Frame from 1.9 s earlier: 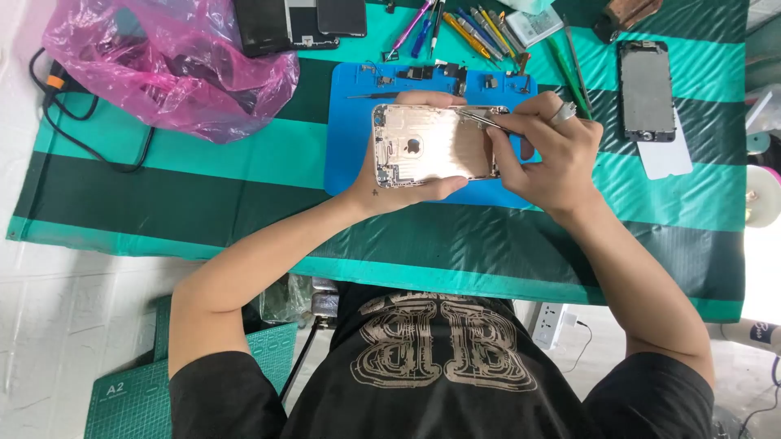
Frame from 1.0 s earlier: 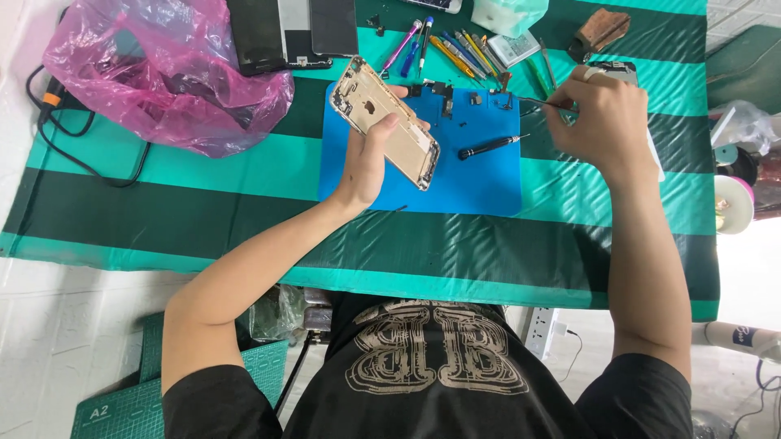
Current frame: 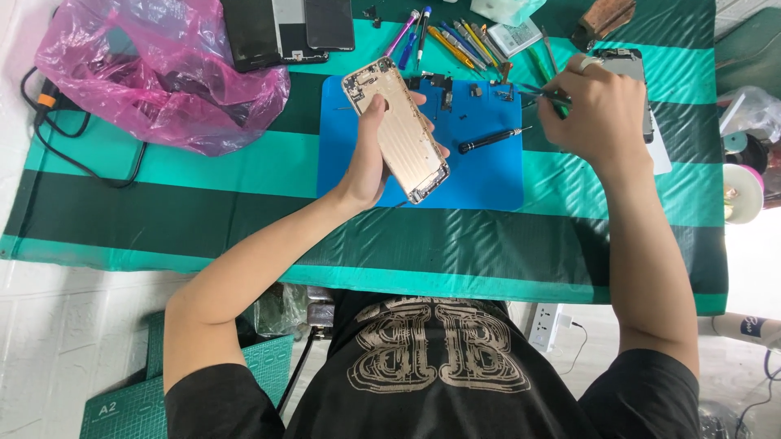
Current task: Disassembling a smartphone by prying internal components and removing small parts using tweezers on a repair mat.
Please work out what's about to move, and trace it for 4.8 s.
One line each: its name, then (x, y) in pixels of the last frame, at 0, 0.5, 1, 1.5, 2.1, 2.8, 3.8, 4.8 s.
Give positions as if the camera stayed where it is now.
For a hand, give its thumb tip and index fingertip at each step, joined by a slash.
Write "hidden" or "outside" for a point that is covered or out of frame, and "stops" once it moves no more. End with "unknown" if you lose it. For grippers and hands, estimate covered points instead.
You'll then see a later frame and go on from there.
gold smartphone rear housing: (395, 129) (393, 122) (392, 114) (404, 110) (409, 109) (397, 77) (413, 62) (425, 84)
pointed metal tweezers: (549, 95) (503, 120) (507, 118) (502, 121) stops
black precision screwdriver: (491, 139) (491, 139) (491, 139) (491, 139) (486, 148) (509, 116) (523, 88) (526, 112)
left hand: (375, 98)/(424, 101) (393, 143)/(416, 87) (412, 160)/(397, 61) (394, 101)/(427, 110) (425, 127)/(415, 106) (383, 121)/(392, 65) (388, 94)/(392, 76) (390, 113)/(406, 76)
right hand: (542, 94)/(551, 90) (487, 130)/(494, 106) (490, 122)/(502, 104) (499, 124)/(493, 112) (479, 157)/(478, 149) (505, 120)/(500, 109) (514, 87)/(504, 87) (527, 105)/(516, 98)

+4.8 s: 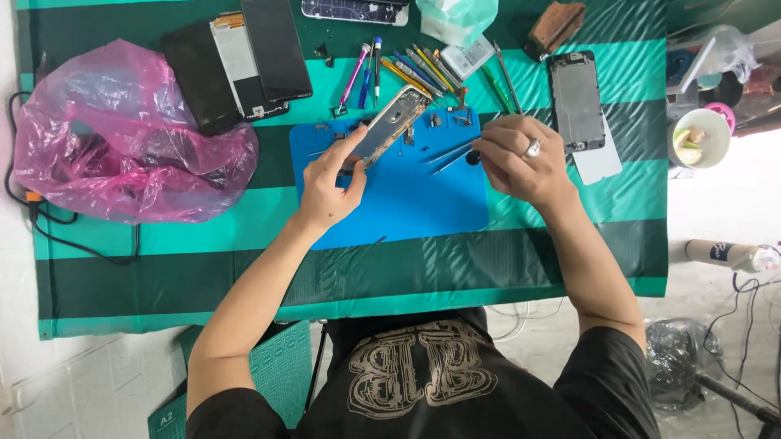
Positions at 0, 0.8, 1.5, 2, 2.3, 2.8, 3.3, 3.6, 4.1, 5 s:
gold smartphone rear housing: (387, 129) (386, 155) stops
black precision screwdriver: (482, 154) (406, 166) (397, 156) (393, 156) (375, 165) stops
left hand: (359, 157)/(367, 129) (349, 173)/(372, 151) (349, 170)/(377, 155) (349, 171)/(375, 152) stops
right hand: (482, 151)/(472, 145) (408, 171)/(430, 151) (389, 162)/(407, 152) (383, 163)/(401, 152) (363, 173)/(383, 161) (363, 162)/(372, 155) (359, 168)/(365, 159) (359, 166)/(365, 159) (360, 171)/(368, 164) (366, 170)/(375, 163)

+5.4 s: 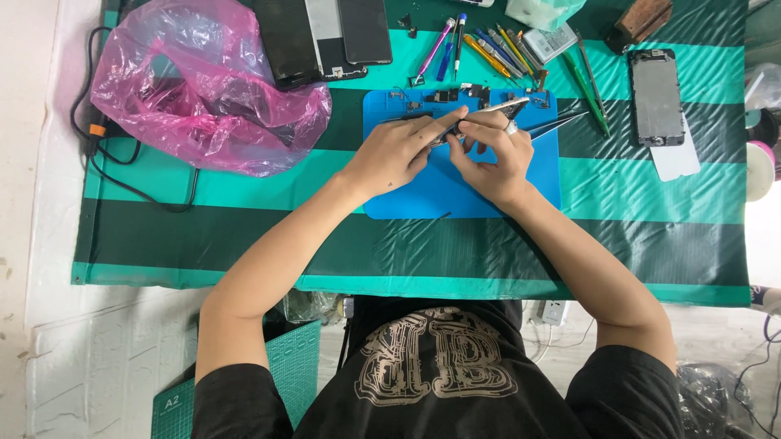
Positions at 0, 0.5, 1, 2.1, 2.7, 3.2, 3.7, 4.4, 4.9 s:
left hand: (427, 147)/(457, 123) (423, 145)/(460, 109) (423, 147)/(460, 109) (427, 146)/(457, 108) (426, 144)/(459, 109) (431, 146)/(452, 110) (447, 142)/(465, 123) (453, 144)/(455, 127) (444, 137)/(460, 121)
right hand: (449, 133)/(460, 124) (445, 134)/(458, 124) (448, 134)/(457, 123) (441, 132)/(445, 114) (440, 129)/(447, 103) (442, 127)/(455, 102) (455, 146)/(444, 119) (469, 138)/(439, 119) (462, 138)/(440, 119)

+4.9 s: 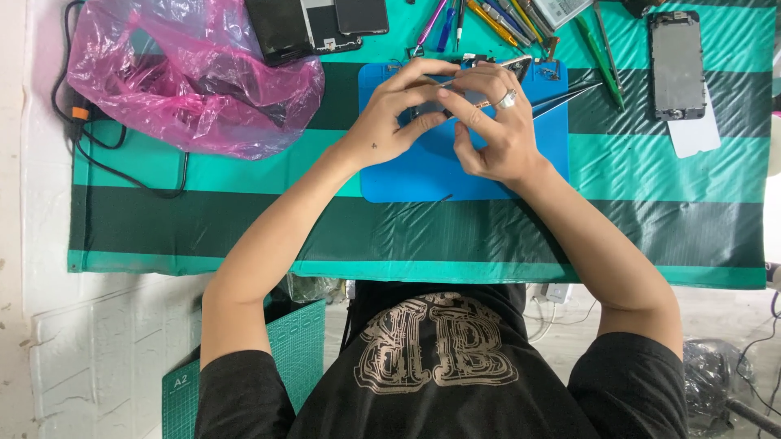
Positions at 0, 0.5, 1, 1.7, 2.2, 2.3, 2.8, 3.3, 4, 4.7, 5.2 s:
gold smartphone rear housing: (470, 91) (471, 91) (466, 94) (468, 93) (461, 93) (457, 95) (443, 127) (450, 139) stops
black precision screwdriver: hidden hidden hidden (468, 109) (494, 90) (504, 84) (602, 45) (621, 37) (634, 34) (659, 31) (644, 30)
left hand: (444, 114)/(462, 97) (448, 118)/(462, 101) (451, 121)/(450, 108) (434, 111)/(458, 98) (440, 124)/(452, 105) (437, 121)/(448, 103) (420, 132)/(420, 107) (518, 83)/(521, 77) (573, 73)/(569, 70) (550, 78)/(553, 66) (522, 71)/(519, 59)
right hand: (464, 115)/(440, 95) (457, 116)/(441, 94) (447, 125)/(433, 104) (460, 106)/(467, 85) (498, 78)/(519, 50) (517, 69)/(536, 38) (640, 3)/(639, 17) outside outside outside outside

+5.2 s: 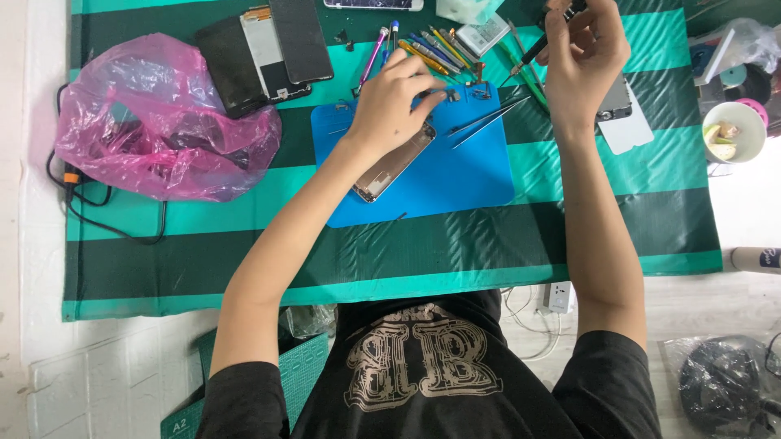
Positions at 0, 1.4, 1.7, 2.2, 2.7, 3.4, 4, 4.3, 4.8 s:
gold smartphone rear housing: (394, 161) (405, 143) (407, 144) (411, 144) (411, 142) (413, 141) (401, 140) stops
black precision screwdriver: (537, 48) (392, 164) (383, 162) (382, 161) (381, 161) (370, 164) hidden hidden hidden
left hand: (446, 94)/(444, 85) (366, 179)/(387, 139) (366, 178)/(388, 138) (367, 179)/(390, 140) (367, 180)/(390, 141) (372, 177)/(385, 149) (362, 171)/(381, 151) (362, 157)/(374, 158) (363, 155)/(369, 163)
right hand: (557, 10)/outside (396, 169)/(401, 155) (386, 166)/(390, 153) (387, 166)/(389, 155) (384, 165)/(387, 152) (364, 163)/(368, 150) (365, 152)/(361, 146) (371, 154)/(362, 151) (381, 161)/(360, 158)

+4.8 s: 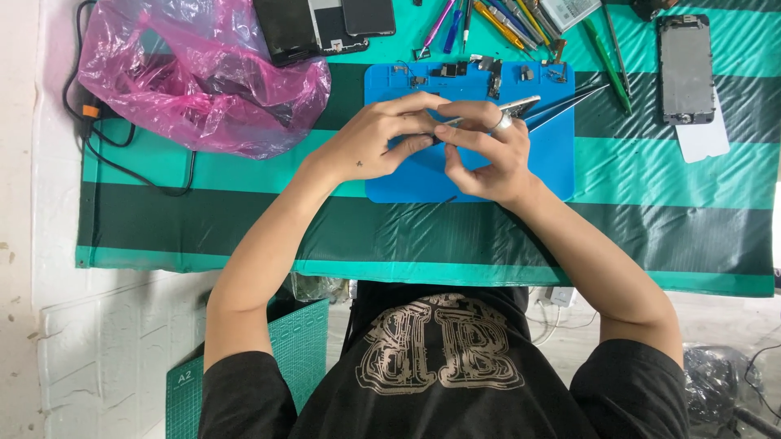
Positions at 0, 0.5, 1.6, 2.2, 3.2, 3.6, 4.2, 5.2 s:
left hand: (435, 128)/(439, 138) (435, 130)/(439, 138) (439, 143)/(430, 138) (435, 145)/(433, 146) (437, 142)/(435, 136) (437, 145)/(429, 139) (436, 144)/(431, 145) (423, 154)/(434, 131)

